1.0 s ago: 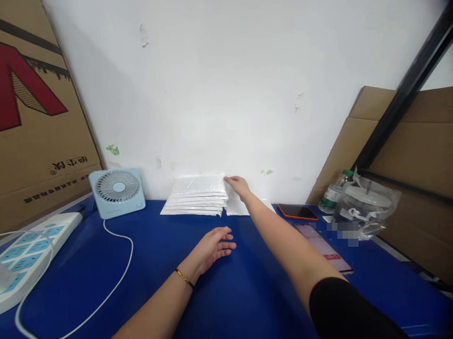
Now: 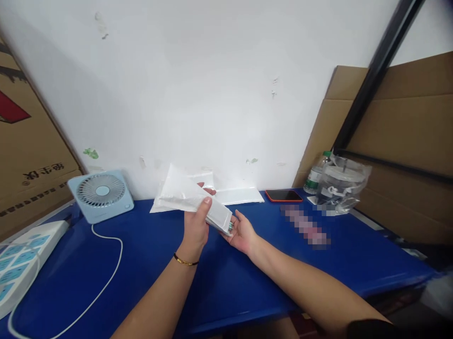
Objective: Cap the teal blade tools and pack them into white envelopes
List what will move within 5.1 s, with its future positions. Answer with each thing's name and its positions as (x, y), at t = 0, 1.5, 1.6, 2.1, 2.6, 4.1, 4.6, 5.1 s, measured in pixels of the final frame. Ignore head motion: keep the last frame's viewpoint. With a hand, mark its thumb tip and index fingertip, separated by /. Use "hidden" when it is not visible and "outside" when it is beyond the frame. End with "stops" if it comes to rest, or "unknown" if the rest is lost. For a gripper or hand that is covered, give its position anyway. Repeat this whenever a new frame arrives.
white padded envelope: (196, 198) (247, 202) (243, 199) (216, 181) hidden (162, 239) stops
bunch of teal blade tools: hidden (244, 231) (244, 230) (241, 229) (243, 229) (255, 233) stops
teal blade tool: hidden hidden hidden hidden (232, 269) (229, 274) (251, 217) (225, 220)
small bunch of teal blade tools: hidden hidden hidden (220, 250) (217, 249) (206, 243) (228, 222) (225, 220)
left hand: (207, 198)/(200, 185) (256, 200)/(248, 182) (251, 194)/(242, 179) (223, 171)/(213, 162) unknown
right hand: (233, 211)/(222, 213) (243, 207)/(244, 213) (242, 206)/(244, 214) (245, 204)/(244, 209) (241, 214)/(232, 212) (246, 271)/(241, 261) (253, 218)/(254, 215) (237, 220)/(234, 219)

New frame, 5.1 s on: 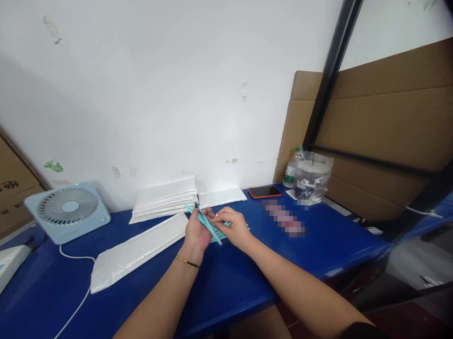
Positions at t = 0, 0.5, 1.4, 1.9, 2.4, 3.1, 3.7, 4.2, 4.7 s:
white padded envelope: (139, 251) (139, 251) (139, 251) (140, 247) (142, 232) stops
bunch of teal blade tools: (221, 234) (221, 234) (220, 234) (216, 245) (224, 246) stops
small bunch of teal blade tools: (205, 222) (200, 209) (221, 229) hidden hidden hidden hidden hidden hidden
left hand: (200, 208)/(201, 211) (205, 205)/(202, 202) (218, 245)/(220, 219) (168, 241)/(177, 230) (207, 235)/(205, 234) (216, 238)/(211, 239) (214, 237)/(210, 237) (213, 231)/(208, 230) (214, 236)/(210, 239)
right hand: (217, 221)/(215, 220) (217, 222)/(214, 217) (225, 246)/(219, 228) (235, 263)/(221, 231) (223, 233)/(224, 229) (228, 236)/(228, 231) (228, 236)/(228, 231) (238, 232)/(237, 227) (234, 236)/(234, 232)

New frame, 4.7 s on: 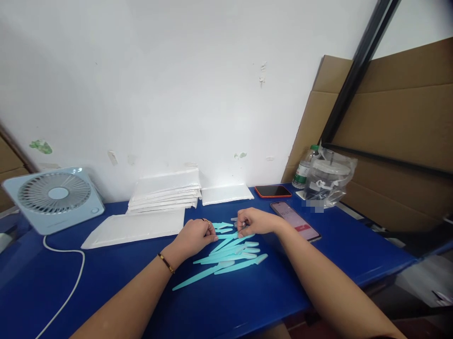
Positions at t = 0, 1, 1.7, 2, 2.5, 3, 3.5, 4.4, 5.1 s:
left hand: (218, 237)/(213, 240) (218, 223)/(216, 221) (215, 230)/(213, 226) (219, 234)/(216, 236) (219, 235)/(216, 234) (209, 229)/(208, 234) (224, 241)/(218, 242) (223, 241)/(217, 241) (211, 232)/(208, 232)
right hand: (240, 239)/(240, 233) (245, 233)/(244, 229) (251, 240)/(249, 234) (241, 234)/(241, 230) (253, 244)/(250, 242) (241, 226)/(241, 225) (240, 247)/(238, 245) (251, 246)/(248, 246) (247, 224)/(246, 225)

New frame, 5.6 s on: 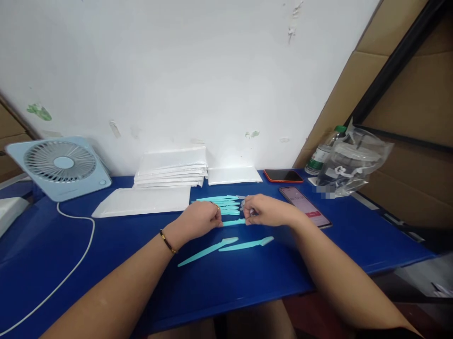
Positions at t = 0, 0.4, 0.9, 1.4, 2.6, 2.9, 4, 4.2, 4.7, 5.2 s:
bunch of teal blade tools: (224, 204) (224, 204) (224, 204) (224, 204) (226, 209) (231, 220) (219, 224) stops
teal blade tool: (207, 250) (207, 250) (219, 235) hidden hidden hidden hidden hidden hidden hidden
left hand: (220, 222)/(216, 225) (221, 232)/(213, 228) (220, 232)/(218, 235) (214, 210)/(212, 213) (229, 217)/(228, 196) (236, 230)/(234, 208) (213, 200)/(211, 202) stops
right hand: (249, 222)/(249, 221) (253, 211)/(252, 210) (237, 235)/(236, 227) (247, 208)/(246, 209) (253, 195)/(250, 196) (245, 197)/(242, 197) (236, 198)/(235, 198) (245, 200)/(242, 198) (244, 202)/(243, 201) (236, 203)/(236, 202)

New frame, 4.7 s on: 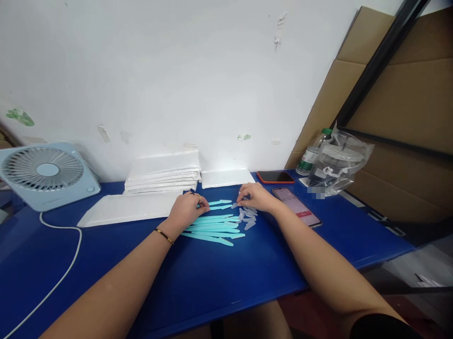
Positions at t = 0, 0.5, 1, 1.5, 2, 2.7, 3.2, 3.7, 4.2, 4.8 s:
left hand: (209, 208)/(207, 210) (209, 207)/(207, 208) (211, 216)/(209, 217) (208, 208)/(206, 211) (209, 209)/(207, 210) (211, 209)/(209, 207) (210, 213)/(207, 216) (213, 211)/(209, 214) (213, 211)/(211, 213) (213, 216)/(212, 219)
right hand: (238, 205)/(236, 203) (230, 206)/(229, 205) (245, 215)/(240, 212) (244, 212)/(241, 208) (239, 206)/(238, 204) (236, 213)/(232, 209) (241, 210)/(241, 209) (234, 211)/(230, 208) (233, 210)/(230, 208) (244, 218)/(243, 218)

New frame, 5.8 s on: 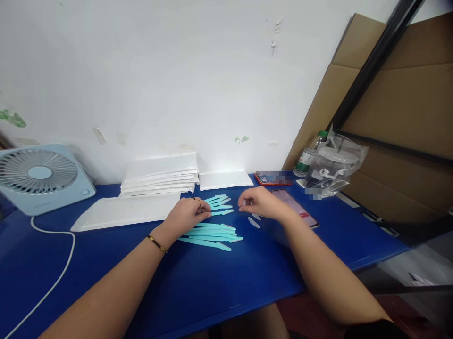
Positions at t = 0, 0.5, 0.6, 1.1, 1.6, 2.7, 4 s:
left hand: (211, 215)/(209, 215) (212, 219)/(208, 221) (213, 219)/(209, 221) (214, 220)/(210, 217) (210, 223)/(208, 226) (212, 227)/(209, 229) (215, 224)/(212, 227)
right hand: (242, 212)/(240, 210) (239, 219)/(235, 218) (235, 218)/(231, 216) (249, 204)/(245, 204) (247, 216)/(246, 216) (260, 218)/(256, 216) (232, 224)/(233, 222)

